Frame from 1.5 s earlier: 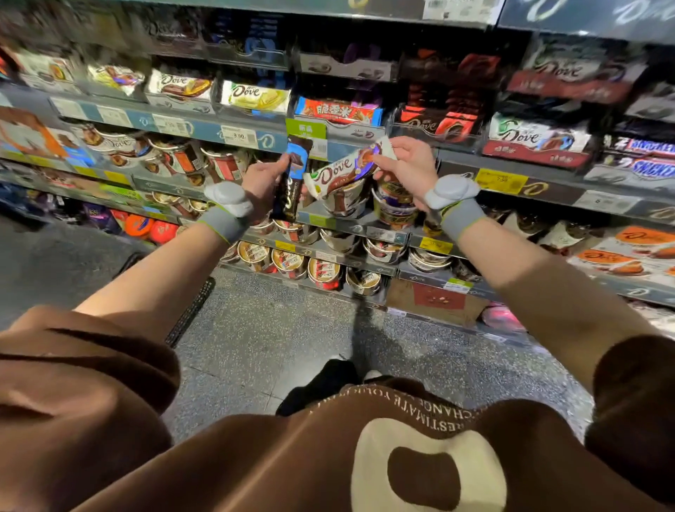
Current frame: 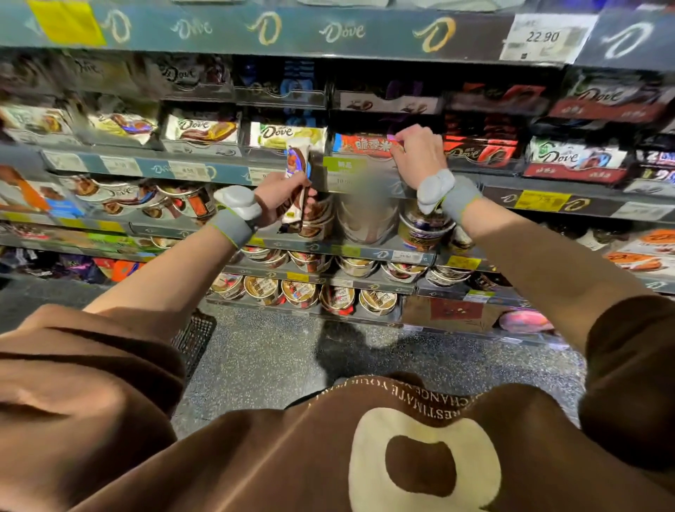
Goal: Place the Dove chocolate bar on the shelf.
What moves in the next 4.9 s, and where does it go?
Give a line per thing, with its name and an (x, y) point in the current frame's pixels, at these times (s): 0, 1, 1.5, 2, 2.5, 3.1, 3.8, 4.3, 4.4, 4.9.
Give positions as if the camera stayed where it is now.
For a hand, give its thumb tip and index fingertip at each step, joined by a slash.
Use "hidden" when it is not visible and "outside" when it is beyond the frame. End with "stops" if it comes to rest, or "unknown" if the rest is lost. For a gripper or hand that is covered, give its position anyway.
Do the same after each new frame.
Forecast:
dark brown and blue Dove bar: (303, 209) (290, 175) (325, 165) (490, 213) (630, 262) hidden hidden hidden hidden hidden
white and purple Dove bar: (296, 179) (281, 144) (318, 131) (495, 177) (639, 230) outside outside outside outside outside
red and blue crispy rice chocolate bar: (368, 145) (386, 122) (416, 156) (574, 219) outside outside outside outside outside outside
left hand: (309, 185)/(311, 189) (312, 164)/(304, 164) (349, 153)/(336, 159) (510, 213)/(509, 209) (654, 265)/(645, 266) outside outside outside outside outside
right hand: (396, 141)/(400, 138) (403, 133)/(411, 130) (447, 150)/(440, 151) (606, 212)/(609, 216) outside outside outside outside outside outside

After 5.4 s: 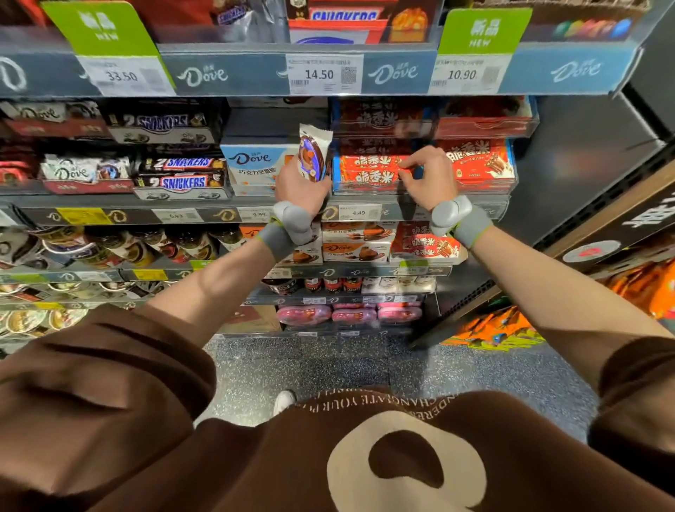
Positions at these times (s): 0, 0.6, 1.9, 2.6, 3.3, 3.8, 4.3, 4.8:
white and purple Dove bar: (312, 156) (226, 179) outside outside outside outside outside outside
left hand: (327, 177)/(315, 172) (252, 193)/(242, 201) outside outside outside outside outside outside
right hand: (403, 171)/(402, 170) (339, 193)/(339, 197) (89, 342)/(94, 349) outside outside outside outside outside

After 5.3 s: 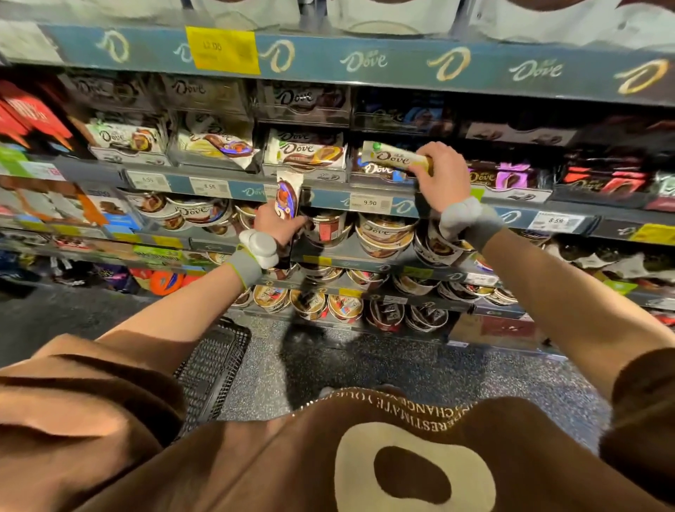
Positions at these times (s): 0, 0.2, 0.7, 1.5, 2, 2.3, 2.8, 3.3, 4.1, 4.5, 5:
dark brown and blue Dove bar: hidden hidden hidden (354, 226) (379, 222) (382, 220) (401, 203) (403, 180) (398, 166) stops
white and purple Dove bar: (287, 197) (289, 199) (308, 220) (339, 217) (362, 209) (364, 209) (325, 217) (337, 196) (349, 145) (354, 146) (346, 146)
bunch of white and yellow Dove bars: (395, 158) (418, 146) (424, 167) (449, 188) (436, 178) (432, 178) (472, 175) (482, 171) (451, 153) stops
left hand: (304, 218)/(291, 214) (307, 219)/(295, 216) (308, 202)/(321, 216) (346, 216)/(351, 216) (367, 213)/(369, 205) (371, 211)/(365, 201) (334, 210)/(337, 210) (365, 181)/(352, 195) (369, 159)/(349, 153) (374, 164)/(352, 154) (364, 161)/(346, 147)
right hand: (414, 162)/(417, 157) (429, 158)/(435, 156) (433, 179)/(438, 179) (442, 215)/(439, 199) (403, 187)/(404, 196) (399, 194)/(404, 198) (438, 188)/(435, 197) (448, 177)/(446, 182) (434, 169)/(438, 170) (434, 165)/(440, 166) (433, 166)/(439, 164)

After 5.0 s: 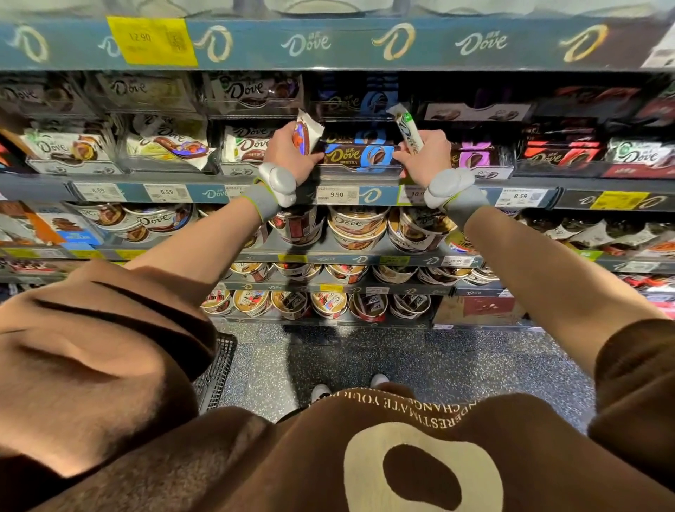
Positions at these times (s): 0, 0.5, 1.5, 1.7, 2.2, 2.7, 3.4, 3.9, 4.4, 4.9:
white and purple Dove bar: (306, 137) (310, 137) (207, 175) (205, 176) (190, 206) (165, 201) (181, 190) (202, 193) (191, 197) (178, 196)
bunch of white and yellow Dove bars: (409, 133) (402, 130) (336, 142) (319, 140) (280, 138) (263, 130) (283, 124) (335, 170) (260, 119) (244, 148)
left hand: (325, 152)/(306, 139) (321, 155)/(306, 141) (244, 178)/(209, 189) (243, 183)/(205, 189) (216, 201)/(193, 208) (187, 199)/(175, 194) (196, 195)/(191, 189) (213, 191)/(210, 183) (202, 196)/(195, 191) (185, 194)/(181, 188)
right hand: (396, 151)/(402, 149) (391, 152)/(397, 150) (326, 156)/(329, 161) (311, 152)/(316, 162) (276, 154)/(271, 138) (269, 162)/(272, 136) (270, 143)/(292, 137) (304, 171)/(328, 173) (274, 139)/(274, 126) (270, 147)/(264, 137)

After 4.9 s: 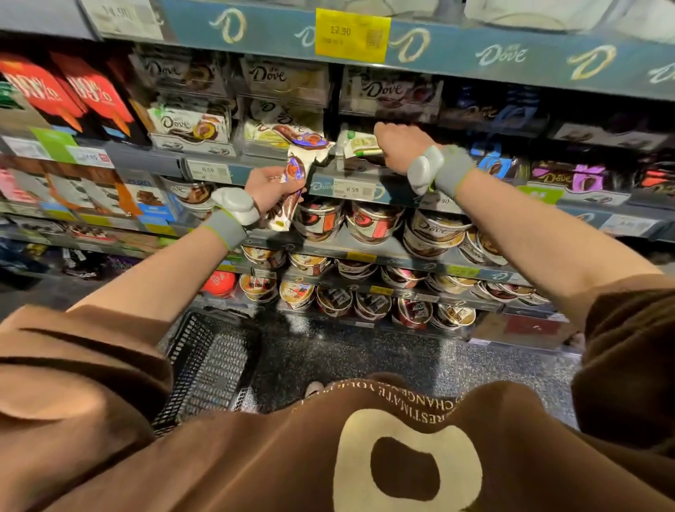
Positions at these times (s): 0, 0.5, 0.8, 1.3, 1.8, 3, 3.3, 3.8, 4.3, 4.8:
white and purple Dove bar: (294, 185) (288, 183) (286, 183) (286, 184) (308, 174) (332, 181) (321, 188) (309, 183) (275, 182) (274, 180)
bunch of white and yellow Dove bars: (365, 146) (364, 146) (364, 148) (369, 139) (420, 160) (442, 171) (442, 175) (418, 126) (365, 139) (364, 139)
left hand: (304, 184)/(296, 177) (301, 179)/(285, 173) (300, 178)/(283, 173) (296, 188)/(291, 184) (307, 188)/(308, 174) (329, 190)/(328, 174) (317, 191)/(318, 182) (306, 190)/(302, 185) (277, 191)/(282, 182) (272, 189)/(277, 179)
right hand: (393, 147)/(386, 137) (384, 154)/(386, 135) (389, 159)/(384, 133) (400, 149)/(395, 127) (407, 149)/(399, 155) (409, 165)/(422, 166) (410, 170)/(418, 169) (408, 157)/(421, 133) (387, 156)/(383, 131) (383, 159)/(384, 139)

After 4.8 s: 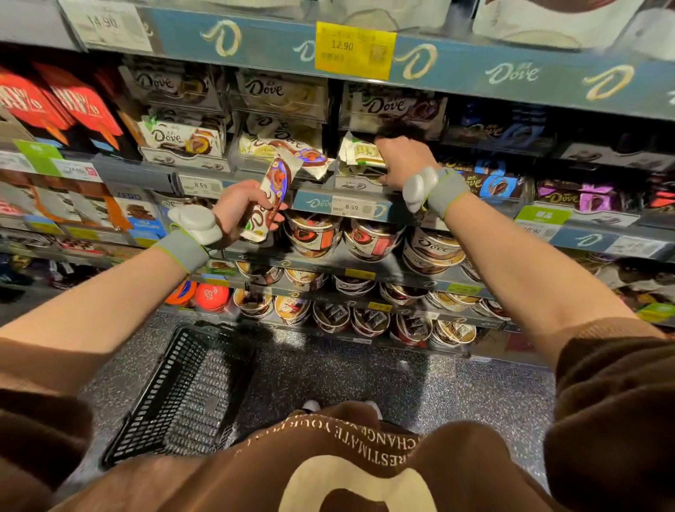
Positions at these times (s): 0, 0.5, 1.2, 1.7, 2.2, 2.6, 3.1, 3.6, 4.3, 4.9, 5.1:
white and purple Dove bar: (270, 196) (278, 176) (351, 156) (374, 155) (385, 172) (373, 171) (373, 171) (373, 171) hidden hidden hidden
bunch of white and yellow Dove bars: (365, 155) (381, 151) (471, 191) (479, 190) (474, 190) (459, 183) (425, 182) (433, 178) (474, 182) (466, 183) (463, 184)
white and purple Dove bar: (293, 152) (293, 152) (293, 152) (293, 152) (293, 152) (293, 152) (298, 156) (304, 137) (408, 168) stops
left hand: (268, 207)/(273, 196) (270, 194)/(268, 182) (344, 159)/(342, 147) (350, 154)/(362, 140) (364, 165)/(370, 158) (329, 155)/(349, 149) (262, 160)/(302, 132) (291, 156)/(288, 128) (368, 162)/(379, 154) (369, 171)/(384, 152) (375, 173)/(388, 149)
right hand: (385, 177)/(385, 156) (402, 167)/(401, 145) (446, 182)/(464, 183) (451, 188)/(469, 182) (449, 195)/(464, 187) (431, 186)/(449, 176) (399, 189)/(417, 180) (406, 185)/(423, 176) (448, 189)/(465, 180) (440, 189)/(464, 177) (439, 187)/(465, 177)

